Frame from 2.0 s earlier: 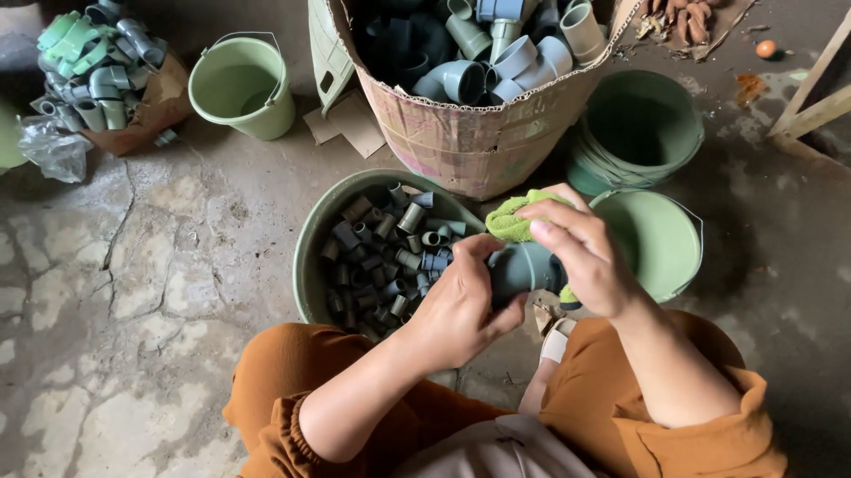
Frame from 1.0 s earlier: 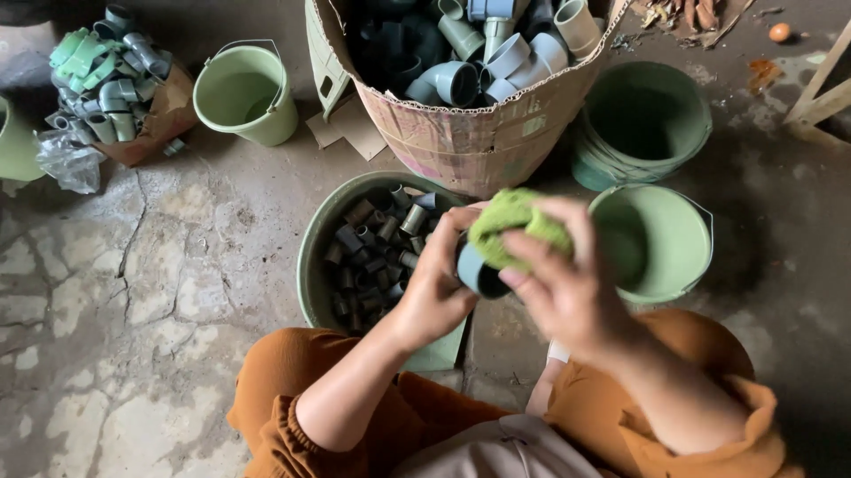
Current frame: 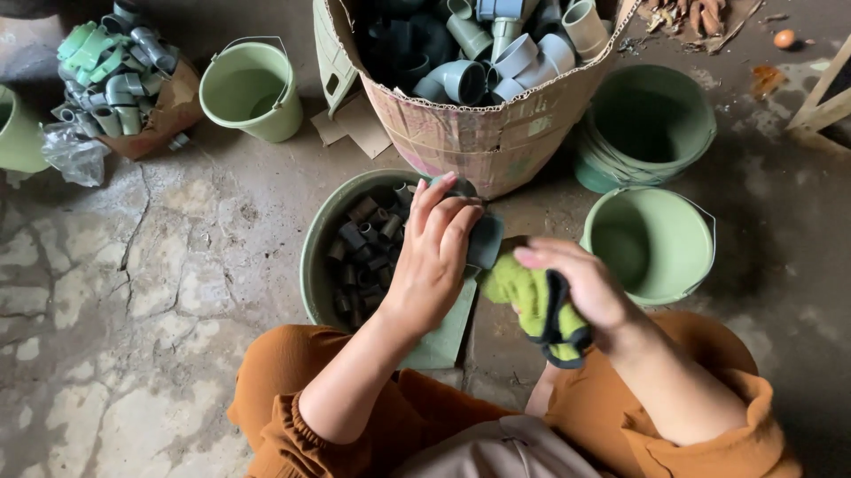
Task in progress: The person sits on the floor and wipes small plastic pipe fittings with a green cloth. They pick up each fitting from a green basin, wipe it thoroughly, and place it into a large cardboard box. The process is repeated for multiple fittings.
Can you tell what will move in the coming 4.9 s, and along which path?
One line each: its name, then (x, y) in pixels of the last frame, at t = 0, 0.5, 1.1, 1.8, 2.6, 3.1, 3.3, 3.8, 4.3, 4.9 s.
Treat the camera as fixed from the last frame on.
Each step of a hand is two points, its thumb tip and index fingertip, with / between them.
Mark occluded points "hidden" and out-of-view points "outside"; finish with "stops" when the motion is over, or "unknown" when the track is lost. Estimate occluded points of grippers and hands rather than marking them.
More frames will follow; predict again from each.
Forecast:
green cloth with dark trim: (539, 303) (599, 233) (522, 254) (564, 260) (519, 201) (542, 212) (563, 210) (650, 164) (732, 167) (575, 219)
blue-grey elbow pipe fitting: (479, 232) (471, 246) (470, 222) (500, 210) (460, 181) (503, 235) (527, 247) (518, 150) (508, 44) (508, 44)
left hand: (455, 226)/(478, 204) (482, 269)/(472, 212) (462, 220)/(475, 209) (448, 213)/(465, 219) (419, 202)/(427, 212) (478, 247)/(468, 256) (468, 235)/(478, 244) outside/(554, 7) (479, 127)/(644, 124) (549, 200)/(556, 212)
right hand: (521, 252)/(503, 261) (631, 200)/(581, 178) (493, 273)/(503, 249) (563, 191)/(547, 197) (504, 221)/(505, 223) (533, 211)/(532, 200) (561, 203)/(545, 208) (672, 119)/(665, 124) (794, 125)/(714, 108) (581, 187)/(579, 163)

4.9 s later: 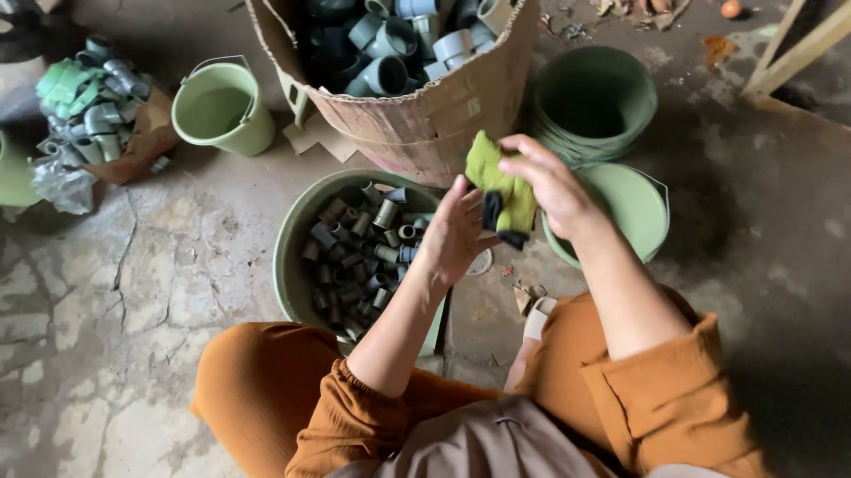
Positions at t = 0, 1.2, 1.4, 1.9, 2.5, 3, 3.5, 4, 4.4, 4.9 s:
green cloth with dark trim: (501, 190) (523, 198) (522, 184) hidden hidden (498, 194) (481, 189) (448, 182) (435, 180) (449, 221)
small grey straight pipe fitting: hidden hidden hidden hidden hidden hidden hidden hidden (353, 224) (398, 212)
left hand: (459, 172)/(487, 186) (540, 233)/(525, 233) (521, 203)/(515, 205) (505, 199)/(508, 205) (507, 201)/(515, 208) (519, 249)/(478, 226) (368, 288)/(365, 275) (372, 284)/(372, 274) (361, 224)/(351, 226) (428, 210)/(417, 204)
right hand: (498, 158)/(500, 138) (494, 167)/(529, 168) (511, 163)/(525, 159) (513, 170)/(511, 164) (510, 181)/(505, 177) (482, 193)/(508, 155) (483, 188)/(489, 167) (473, 168)/(458, 152) (457, 158)/(443, 143) (463, 169)/(446, 137)

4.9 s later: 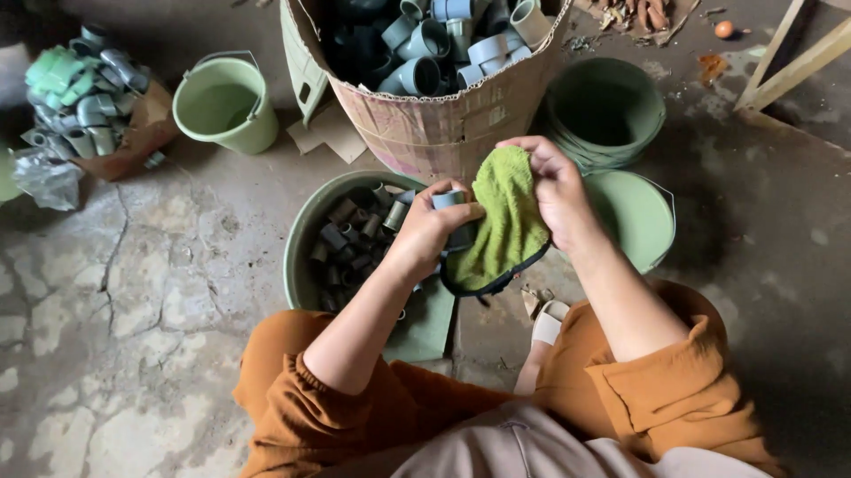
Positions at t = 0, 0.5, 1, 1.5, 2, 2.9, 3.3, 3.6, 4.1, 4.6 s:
green cloth with dark trim: (501, 223) (476, 183) (500, 205) (489, 198) (455, 170) (441, 193) (479, 209) (472, 212) (471, 257) (433, 202)
small grey straight pipe fitting: (452, 212) (395, 192) (418, 205) (397, 201) (429, 204) (409, 203) (412, 216) (386, 205) (390, 220) (399, 206)
left hand: (483, 211)/(471, 205) (430, 190)/(412, 188) (466, 223)/(445, 212) (419, 158)/(429, 171) (439, 188)/(444, 194) (420, 179)/(429, 180) (465, 228)/(427, 212) (444, 217)/(413, 206) (432, 238)/(411, 220) (414, 183)/(428, 201)
right hand: (515, 172)/(501, 140) (484, 184)/(494, 178) (519, 190)/(507, 143) (522, 152)/(470, 146) (465, 175)/(477, 136) (439, 207)/(442, 148) (508, 188)/(496, 161) (501, 184)/(494, 150) (481, 263)/(471, 234) (435, 225)/(427, 183)

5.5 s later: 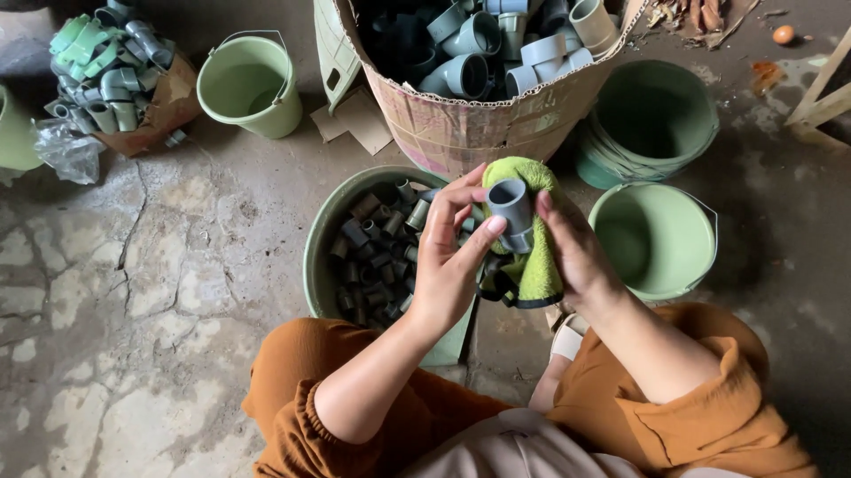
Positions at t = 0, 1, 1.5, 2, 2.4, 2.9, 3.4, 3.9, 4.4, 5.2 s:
green cloth with dark trim: (532, 232) (512, 223) (506, 212) (529, 253) (497, 219) (497, 222) (505, 214) (521, 225) (501, 239) (645, 159)
small grey straight pipe fitting: (511, 214) (482, 191) (476, 193) (508, 217) (470, 202) (467, 199) (479, 216) (498, 253) (472, 206) hidden
left hand: (503, 221)/(491, 196) (491, 213)/(480, 185) (497, 208)/(482, 193) (502, 219)/(493, 197) (489, 211)/(478, 194) (474, 201)/(472, 197) (464, 207)/(479, 216) (512, 218)/(510, 238) (484, 215)/(467, 196) (620, 32)/outside
right hand: (543, 196)/(523, 184) (506, 245)/(510, 201) (498, 228)/(502, 190) (523, 197)/(495, 212) (496, 222)/(503, 187) (505, 216)/(495, 188) (504, 213)/(500, 179) (504, 210)/(514, 204) (503, 208)/(479, 213) (709, 113)/(644, 100)

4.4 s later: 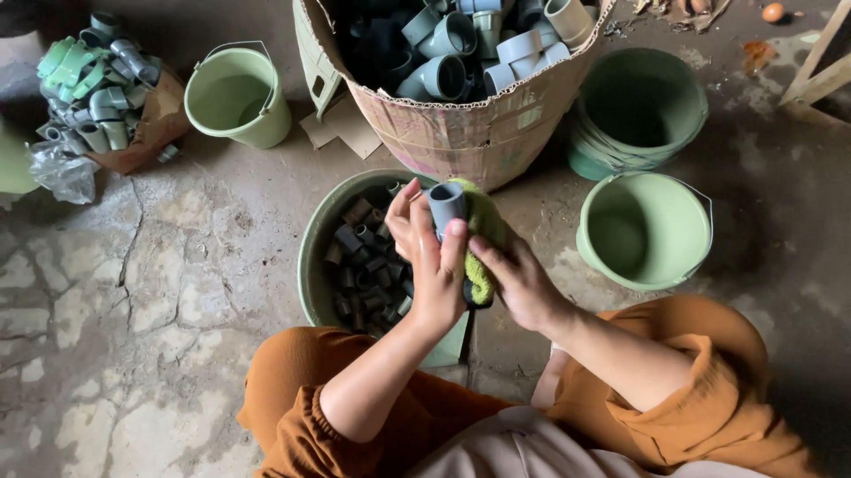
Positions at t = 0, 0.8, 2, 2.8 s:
green cloth with dark trim: (479, 242) (619, 153) (550, 232) (573, 188)
left hand: (459, 219)/(444, 199) (583, 26)/outside (522, 227)/(516, 211) (458, 176)/(424, 156)
right hand: (478, 210)/(455, 217) (678, 103)/(615, 93) (575, 183)/(527, 168) (584, 167)/(552, 159)

